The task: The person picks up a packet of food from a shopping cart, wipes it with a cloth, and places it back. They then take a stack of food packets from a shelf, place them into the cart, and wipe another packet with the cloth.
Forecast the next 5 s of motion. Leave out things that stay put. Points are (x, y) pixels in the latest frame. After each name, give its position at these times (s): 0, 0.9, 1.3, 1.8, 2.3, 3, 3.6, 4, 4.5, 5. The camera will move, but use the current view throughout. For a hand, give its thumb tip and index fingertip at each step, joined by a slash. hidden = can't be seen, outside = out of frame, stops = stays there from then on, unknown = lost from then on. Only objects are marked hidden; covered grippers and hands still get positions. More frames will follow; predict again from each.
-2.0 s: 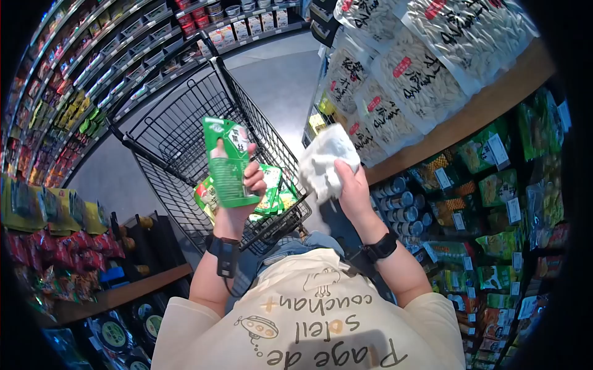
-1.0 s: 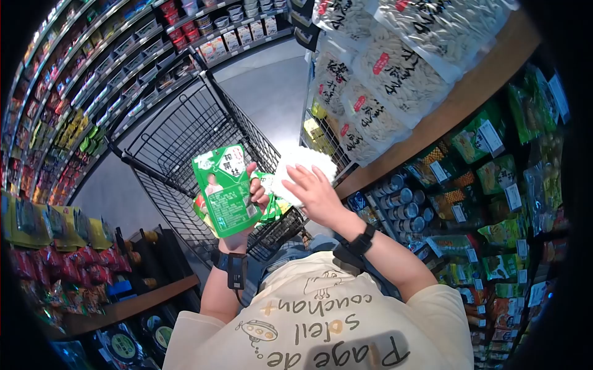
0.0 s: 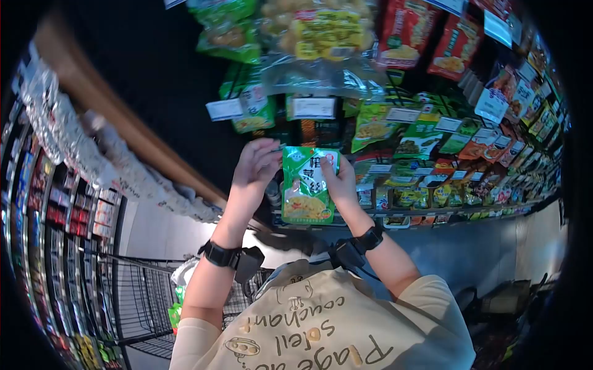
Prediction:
white cloth: (186, 272) (186, 272) (186, 272) (186, 272) (172, 296) (157, 288) (156, 294) (126, 333) (165, 320) (193, 278)
green pickled vegetable packet: (309, 185) (311, 133) (309, 120) (306, 105) stops
green pickled vegetable packet: (173, 308) (173, 308) (173, 308) (173, 308) (173, 308) (168, 309) (131, 333) (132, 337) (133, 343) (144, 336)
left hand: (278, 167)/(271, 140) (295, 107)/(295, 93) (297, 120)/(298, 107) (238, 216)/(242, 205) (186, 312)/(182, 309) (171, 309)/(172, 309) (134, 324)/(137, 310) (139, 334)/(139, 315) (146, 355)/(136, 328) (150, 349)/(149, 322)
right hand: (322, 158)/(318, 158) (321, 108)/(321, 105) (319, 96)/(323, 89) (261, 204)/(255, 192) (191, 298)/(175, 290) (161, 283)/(157, 274) (156, 275)/(156, 277) (150, 343)/(126, 340) (186, 325)/(165, 323) (213, 299)/(186, 288)

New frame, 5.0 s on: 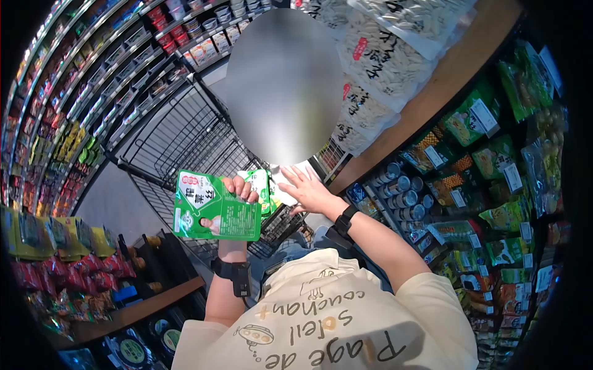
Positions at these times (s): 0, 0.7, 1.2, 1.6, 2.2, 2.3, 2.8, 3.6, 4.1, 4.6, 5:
white cloth: (295, 181) (317, 177) (317, 177) (317, 177) (317, 177) (317, 177) (317, 177) (291, 176) (299, 167) (267, 182) (308, 149)
green pickled vegetable packet: (217, 207) (425, 188) (476, 211) (487, 194) (491, 177) (492, 174) (494, 161) stops
green pickled vegetable packet: (255, 188) (255, 188) (255, 188) (255, 188) (255, 188) (255, 188) (255, 188) (255, 188) (250, 189) (223, 176) (228, 178)
left hand: (204, 227)/(230, 191) (413, 171)/(413, 180) (510, 190)/(513, 176) (518, 175)/(520, 166) (515, 174)/(517, 168) (513, 177)/(516, 172) (464, 195)/(465, 193) (244, 198)/(234, 195) (238, 186)/(235, 185) (227, 179)/(229, 166) (218, 164)/(258, 157)
right hand: (293, 215)/(281, 184) (446, 202)/(441, 190) (496, 208)/(488, 204) (509, 183)/(504, 179) (506, 171)/(507, 167) (506, 165)/(505, 161) (470, 196)/(482, 191) (287, 208)/(278, 178) (297, 173)/(292, 162) (277, 207)/(251, 190) (303, 154)/(300, 120)

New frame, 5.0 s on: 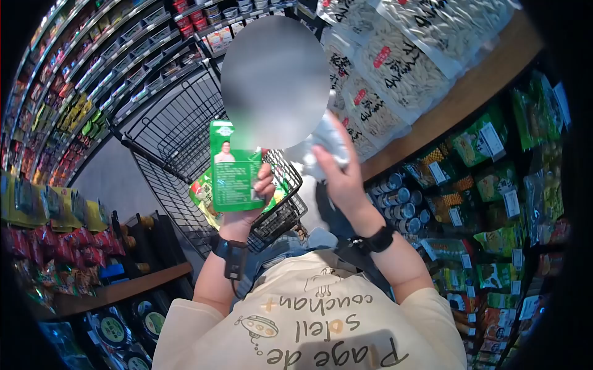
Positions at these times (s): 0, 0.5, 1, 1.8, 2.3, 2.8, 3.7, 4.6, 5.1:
white cloth: (320, 148) (268, 202) (296, 177) (303, 174) (303, 174) (303, 174) (303, 174) (311, 180) (305, 167)
green pickled vegetable packet: (236, 166) (215, 166) (230, 177) (462, 225) (489, 220) (489, 207) (496, 183) stops
green pickled vegetable packet: hidden (262, 183) (262, 183) (262, 183) (262, 183) (262, 183) (262, 183) (255, 192) (228, 182)
left hand: (227, 151)/(268, 149) (208, 161)/(232, 144) (220, 161)/(257, 154) (471, 201)/(480, 188) (517, 203)/(522, 192) (517, 198)/(521, 191) (379, 190)/(383, 190) (242, 194)/(238, 191) (224, 179)/(221, 174)
right hand: (315, 152)/(317, 118) (276, 214)/(261, 192) (297, 203)/(283, 181) (476, 221)/(470, 217) (504, 215)/(496, 212) (507, 198)/(506, 194) (417, 203)/(424, 193) (318, 160)/(310, 159) (323, 151)/(304, 144)

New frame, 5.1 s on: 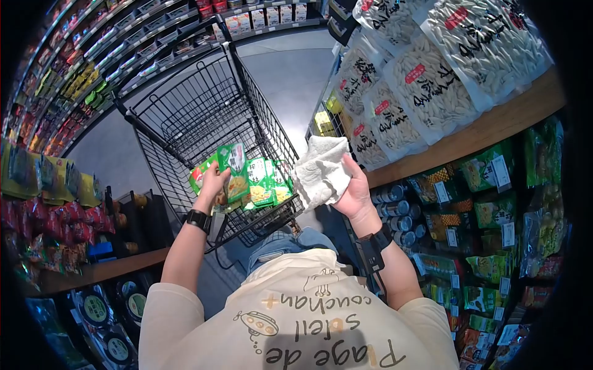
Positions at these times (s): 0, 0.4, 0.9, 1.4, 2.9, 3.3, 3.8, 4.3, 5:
white cloth: (322, 171) (318, 162) (276, 175) (322, 127) (302, 176) stops
green pickled vegetable packet: (233, 173) (249, 172) (270, 163) (250, 177) (408, 210) (462, 259) (489, 246) (491, 227) (496, 214)
left hand: (230, 170)/(226, 163) (237, 174)/(235, 161) (258, 175)/(256, 158) (245, 161)/(283, 160) (396, 194)/(398, 198) (484, 238)/(494, 224) (514, 236)/(519, 229) (510, 235)/(516, 229) (424, 222)/(426, 221)
right hand: (343, 159)/(324, 147) (344, 147)/(329, 140) (285, 215)/(266, 196) (320, 172)/(319, 133) (421, 220)/(416, 205) (471, 258)/(469, 253) (499, 248)/(496, 242) (506, 229)/(501, 226) (434, 234)/(440, 226)

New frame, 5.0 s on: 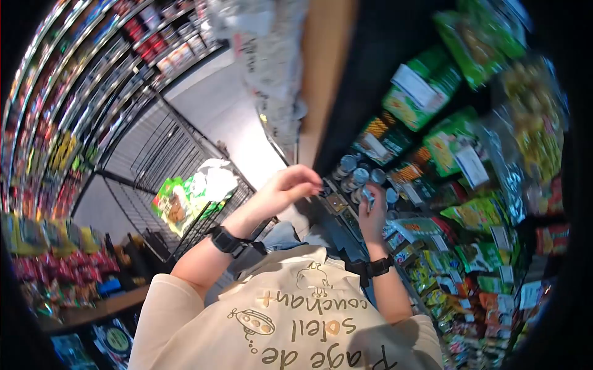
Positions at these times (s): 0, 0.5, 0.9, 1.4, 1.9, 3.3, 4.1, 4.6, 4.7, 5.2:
white cloth: (217, 179) (217, 179) (212, 178) (191, 172) (153, 170) (182, 161) (161, 181) (177, 187) (177, 179) (156, 226)
left hand: (313, 186)/(319, 184) (204, 178)/(200, 163) (196, 170)/(201, 166) (182, 177)/(189, 163) (133, 169)/(159, 147) (156, 191)/(169, 180) (151, 197)/(159, 183) (145, 202)/(153, 188) (154, 204)/(159, 191) (149, 197)/(166, 184)
right hand: (369, 196)/(374, 185) (229, 171)/(225, 163) (226, 179)/(232, 165) (203, 168)/(209, 145) (177, 149)/(183, 139) (209, 117)/(203, 113) (166, 216)/(149, 203) (214, 149)/(203, 142) (213, 146)/(204, 137) (168, 266)/(152, 255)

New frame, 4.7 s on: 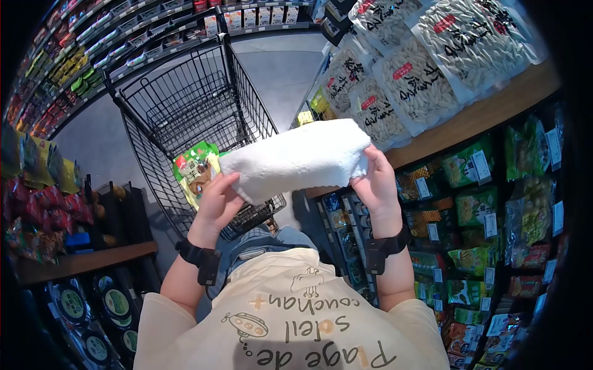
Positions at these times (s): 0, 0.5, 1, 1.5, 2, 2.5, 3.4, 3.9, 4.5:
white cloth: (295, 159) (254, 208) (275, 202) (290, 209) (322, 167) (330, 169) (309, 188) (264, 163) (297, 158)
green pickled vegetable packet: (236, 172) (236, 172) (236, 172) (236, 172) (236, 172) (242, 150) (305, 115) (293, 132) (279, 127)
left hand: (235, 174)/(242, 160) (253, 166)/(282, 159) (268, 180)/(294, 159) (298, 184)/(314, 167) (230, 171)/(219, 174) (232, 152)/(232, 154) (238, 125)/(249, 130) (237, 151)/(258, 147) (206, 149)/(229, 144)
right hand: (368, 147)/(355, 133) (272, 264)/(248, 247) (310, 183)/(306, 177) (300, 207)/(301, 180) (334, 163)/(325, 156) (336, 163)/(330, 156) (315, 191)/(307, 182) (268, 193)/(251, 165) (297, 176)/(281, 159)

